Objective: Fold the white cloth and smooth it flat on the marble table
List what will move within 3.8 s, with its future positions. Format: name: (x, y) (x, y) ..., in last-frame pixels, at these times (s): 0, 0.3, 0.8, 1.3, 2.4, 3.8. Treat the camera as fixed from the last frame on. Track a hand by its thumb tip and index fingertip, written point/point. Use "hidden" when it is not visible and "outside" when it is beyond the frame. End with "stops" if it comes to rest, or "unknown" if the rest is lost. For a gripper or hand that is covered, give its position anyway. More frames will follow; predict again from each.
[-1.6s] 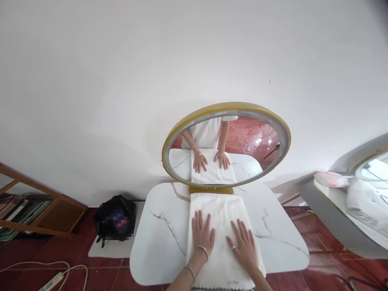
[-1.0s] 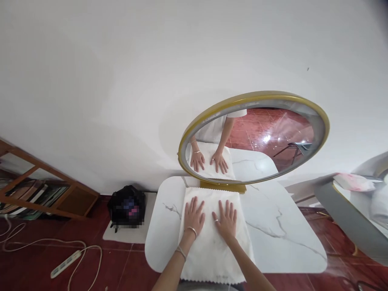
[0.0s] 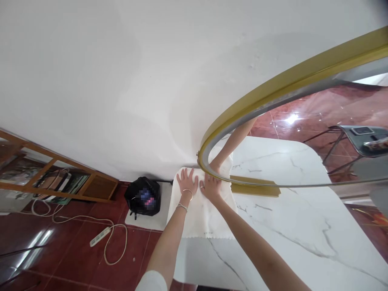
white cloth: (203, 206) (200, 214) (203, 252) (203, 215) (260, 249) (379, 230)
left hand: (196, 177)/(193, 169) (190, 186)/(187, 176) (193, 231)/(187, 215) (198, 192)/(194, 179) (235, 236)/(233, 222) (343, 259)/(352, 246)
right hand: (202, 181)/(206, 172) (197, 190)/(198, 180) (202, 262)/(200, 236) (203, 203)/(203, 189) (266, 233)/(269, 217) unknown

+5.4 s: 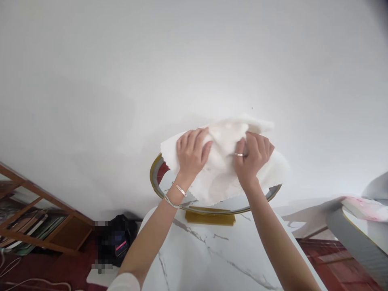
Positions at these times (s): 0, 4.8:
white cloth: (223, 158) (242, 216)
left hand: (210, 143)/(208, 130) (215, 211)/(210, 207)

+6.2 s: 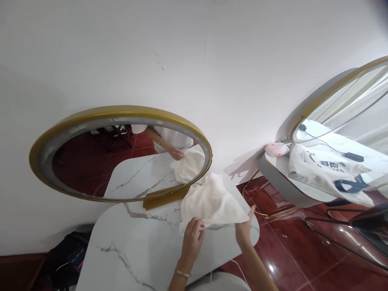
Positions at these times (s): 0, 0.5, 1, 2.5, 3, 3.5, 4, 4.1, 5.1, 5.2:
white cloth: (212, 202) (213, 227) (239, 257) (219, 200) (224, 217) (215, 200) (221, 208) (224, 213) (224, 222) (227, 226)
left hand: (199, 229)/(204, 230) (178, 246)/(178, 243) (185, 212)/(186, 205) (207, 180)/(198, 175) (207, 195)/(200, 186) (200, 179)/(193, 175) (214, 192)/(211, 182) (216, 197)/(213, 186) (217, 208)/(212, 197) (220, 214)/(216, 200)
right hand: (232, 210)/(242, 199) (250, 233)/(246, 222) (274, 205)/(271, 203) (212, 182)/(212, 173) (214, 197)/(212, 186) (207, 184)/(206, 174) (217, 189)/(218, 179) (221, 194)/(221, 183) (227, 205)/(222, 195) (230, 212)/(226, 200)

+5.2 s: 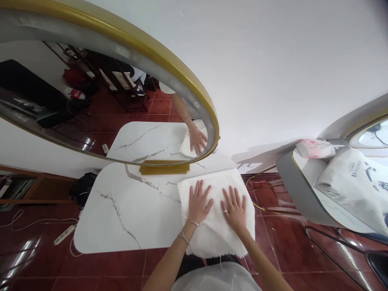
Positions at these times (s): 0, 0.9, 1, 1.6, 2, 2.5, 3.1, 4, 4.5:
white cloth: (216, 213) (163, 208) (158, 207) (173, 206) (158, 209) (157, 214) (162, 216) (131, 203) (130, 190)
left hand: (213, 200)/(212, 186) (161, 192)/(161, 179) (155, 190)/(155, 177) (174, 190)/(174, 175) (159, 192)/(158, 179) (156, 201)/(157, 186) (160, 231)/(162, 213) (135, 183)/(133, 172) (133, 172)/(133, 163)
right hand: (224, 202)/(224, 189) (170, 195)/(172, 183) (164, 192)/(167, 180) (181, 193)/(190, 182) (166, 186)/(175, 174) (145, 233)/(148, 215) (169, 219)/(174, 206) (136, 184)/(140, 173) (135, 176)/(137, 166)

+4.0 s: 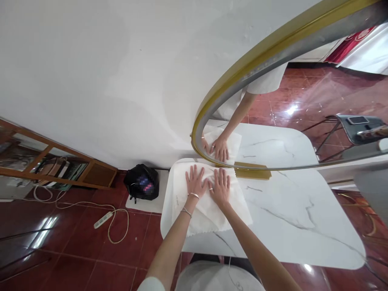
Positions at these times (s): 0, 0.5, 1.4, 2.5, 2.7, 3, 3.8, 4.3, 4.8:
white cloth: (207, 200) (202, 186) (192, 188) (200, 201) (199, 209) (215, 225) (315, 228) (351, 144) (350, 145)
left hand: (206, 179)/(203, 168) (202, 168)/(200, 158) (188, 170)/(184, 162) (197, 183)/(191, 172) (195, 193)/(188, 181) (207, 211)/(202, 199) (301, 191)/(304, 189) (354, 139)/outside (369, 130)/(379, 127)
right hand: (210, 181)/(216, 170) (206, 172)/(208, 162) (197, 173)/(195, 164) (203, 183)/(204, 172) (202, 192)/(201, 180) (218, 215)/(217, 200) (349, 196)/(342, 191) outside outside

